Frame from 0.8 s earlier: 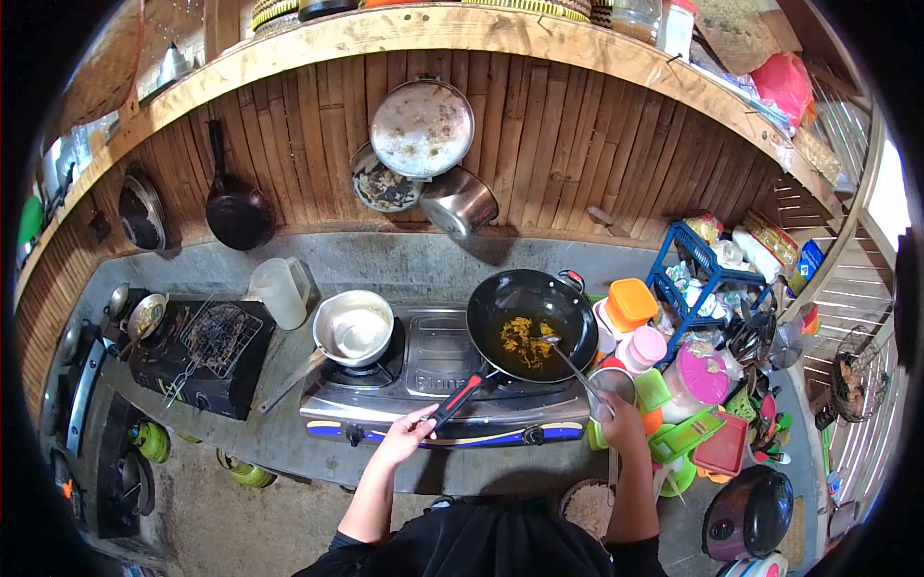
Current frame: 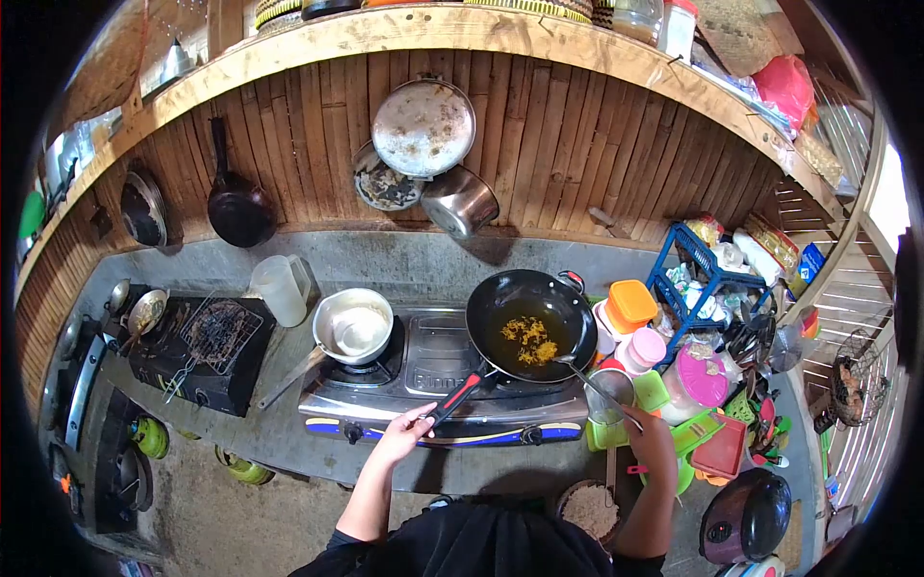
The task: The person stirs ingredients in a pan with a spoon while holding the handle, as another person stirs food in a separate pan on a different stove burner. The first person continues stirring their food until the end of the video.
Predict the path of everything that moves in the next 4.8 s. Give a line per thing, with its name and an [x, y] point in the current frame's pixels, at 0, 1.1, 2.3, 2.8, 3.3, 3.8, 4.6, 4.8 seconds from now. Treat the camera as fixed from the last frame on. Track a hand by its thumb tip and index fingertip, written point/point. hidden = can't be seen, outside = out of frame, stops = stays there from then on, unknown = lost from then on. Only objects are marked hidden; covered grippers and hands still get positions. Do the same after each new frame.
long metal spatula: [595, 387] [566, 356] [568, 382] [549, 350] [573, 368] [588, 386] [575, 379] [565, 378]
right hand: [628, 424]/[628, 410] [591, 391]/[590, 378] [600, 421]/[600, 406] [569, 382]/[571, 371] [601, 403]/[601, 388] [622, 417]/[620, 402] [631, 405]/[628, 395] [622, 406]/[618, 398]

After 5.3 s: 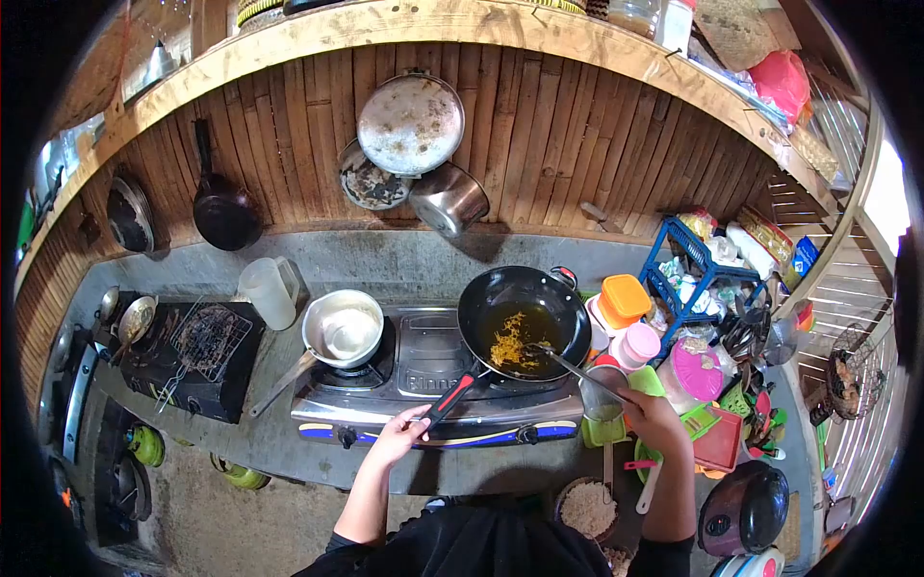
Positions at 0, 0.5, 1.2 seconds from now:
long metal spatula: [580, 372] [553, 378] [556, 351]
right hand: [627, 407]/[622, 394] [590, 418]/[587, 402] [577, 385]/[578, 372]

